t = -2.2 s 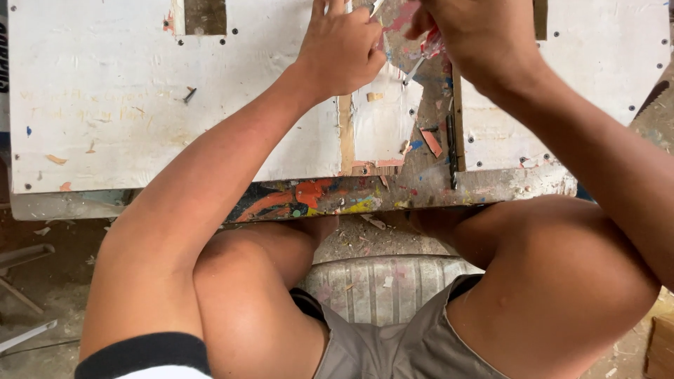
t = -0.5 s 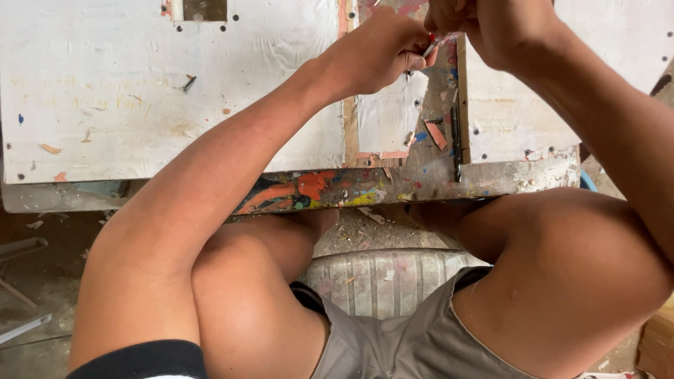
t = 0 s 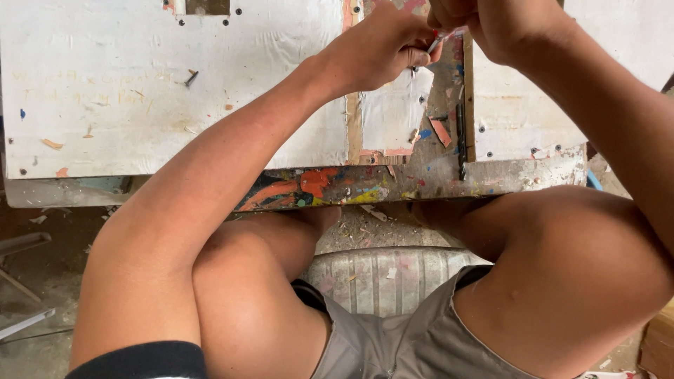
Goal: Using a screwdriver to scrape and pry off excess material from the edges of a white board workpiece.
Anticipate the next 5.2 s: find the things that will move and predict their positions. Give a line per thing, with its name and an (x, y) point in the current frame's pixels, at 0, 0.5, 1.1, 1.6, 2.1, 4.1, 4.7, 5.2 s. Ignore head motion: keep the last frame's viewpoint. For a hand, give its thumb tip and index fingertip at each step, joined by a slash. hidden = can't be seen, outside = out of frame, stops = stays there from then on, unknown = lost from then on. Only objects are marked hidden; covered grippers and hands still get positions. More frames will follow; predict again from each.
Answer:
red-handled screwdriver: (437, 39) (436, 35) (432, 35) (439, 33) (535, 34) (479, 58) (456, 95) (476, 122)
left hand: (423, 53)/(418, 64) (422, 50)/(418, 64) (422, 51)/(417, 64) (426, 58)/(439, 41) (426, 108)/(430, 120) (411, 160)/(415, 163) (416, 164)/(407, 171) (408, 160)/(416, 167)

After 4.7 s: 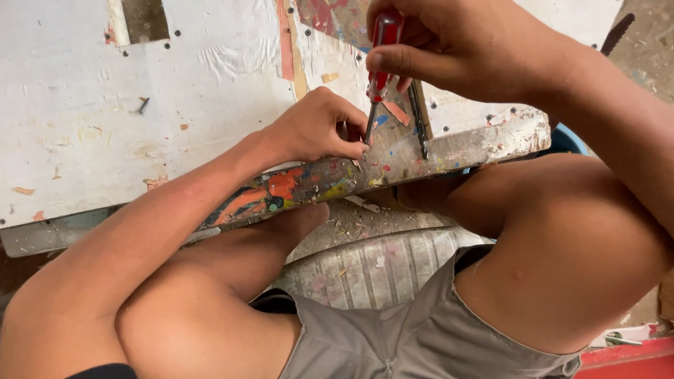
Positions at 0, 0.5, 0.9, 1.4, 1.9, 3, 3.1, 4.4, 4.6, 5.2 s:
red-handled screwdriver: (379, 74) (406, 96) (387, 118) (372, 145) (374, 129) (385, 132) (390, 118) (380, 123) (380, 137) (394, 129)
left hand: (368, 148)/(360, 156) (362, 146)/(370, 151) (362, 147)/(366, 154) (345, 138)/(363, 150) (354, 145)/(376, 140) (361, 145)/(358, 159) (355, 142)/(359, 159) (402, 143)/(388, 151) (406, 163)/(405, 170) (410, 158)/(376, 140)
right hand: (377, 60)/(383, 54) (390, 94)/(464, 83) (426, 98)/(427, 102) (398, 128)/(435, 158) (390, 129)/(405, 115) (381, 108)/(445, 111) (428, 136)/(403, 102) (401, 92)/(425, 118) (385, 117)/(453, 131) (377, 151)/(412, 102)

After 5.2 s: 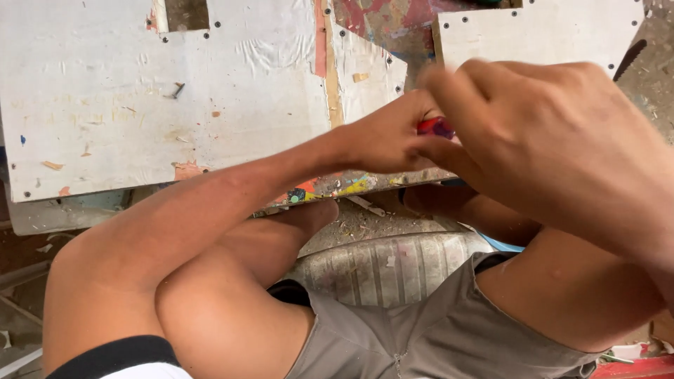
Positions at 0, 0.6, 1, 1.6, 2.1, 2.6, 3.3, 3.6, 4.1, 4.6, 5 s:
red-handled screwdriver: (435, 127) (419, 125) (435, 118) (437, 117) (440, 112) (426, 135) (430, 131) (434, 131) (429, 124) (420, 99) (416, 130)
left hand: (444, 157)/(415, 138) (445, 156)/(416, 139) (463, 110)/(435, 112) (434, 121)/(449, 115) (437, 135)/(417, 122) (429, 130)/(442, 102) (444, 114)/(455, 144) (456, 148)/(461, 146) (425, 112)/(450, 113) (414, 115)/(429, 108) (402, 128)/(406, 133)
right hand: (419, 146)/(458, 102) (408, 94)/(490, 137) (461, 66)/(512, 113) (473, 117)/(430, 96) (407, 95)/(474, 121) (422, 120)/(467, 109) (443, 114)/(504, 121) (424, 96)/(492, 136) (418, 131)/(475, 114) (415, 118)/(448, 88) (421, 143)/(419, 113)

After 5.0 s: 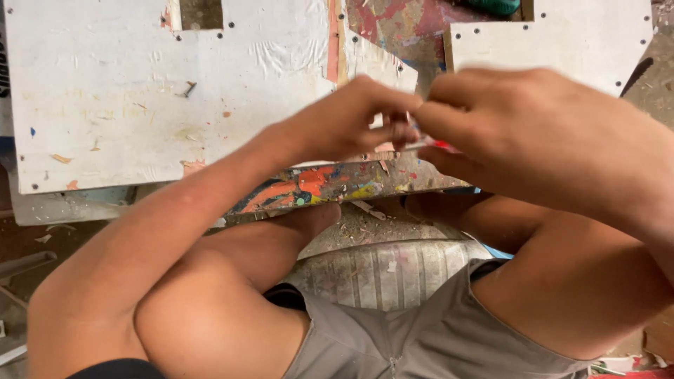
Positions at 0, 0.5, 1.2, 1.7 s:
red-handled screwdriver: (430, 142) (435, 169) (505, 150) (541, 157)
left hand: (415, 139)/(419, 144) (398, 163)/(400, 148) (431, 173)/(432, 168) (442, 156)/(431, 154)
right hand: (434, 154)/(434, 125) (459, 206)/(479, 191) (498, 158)/(524, 169) (516, 153)/(546, 153)

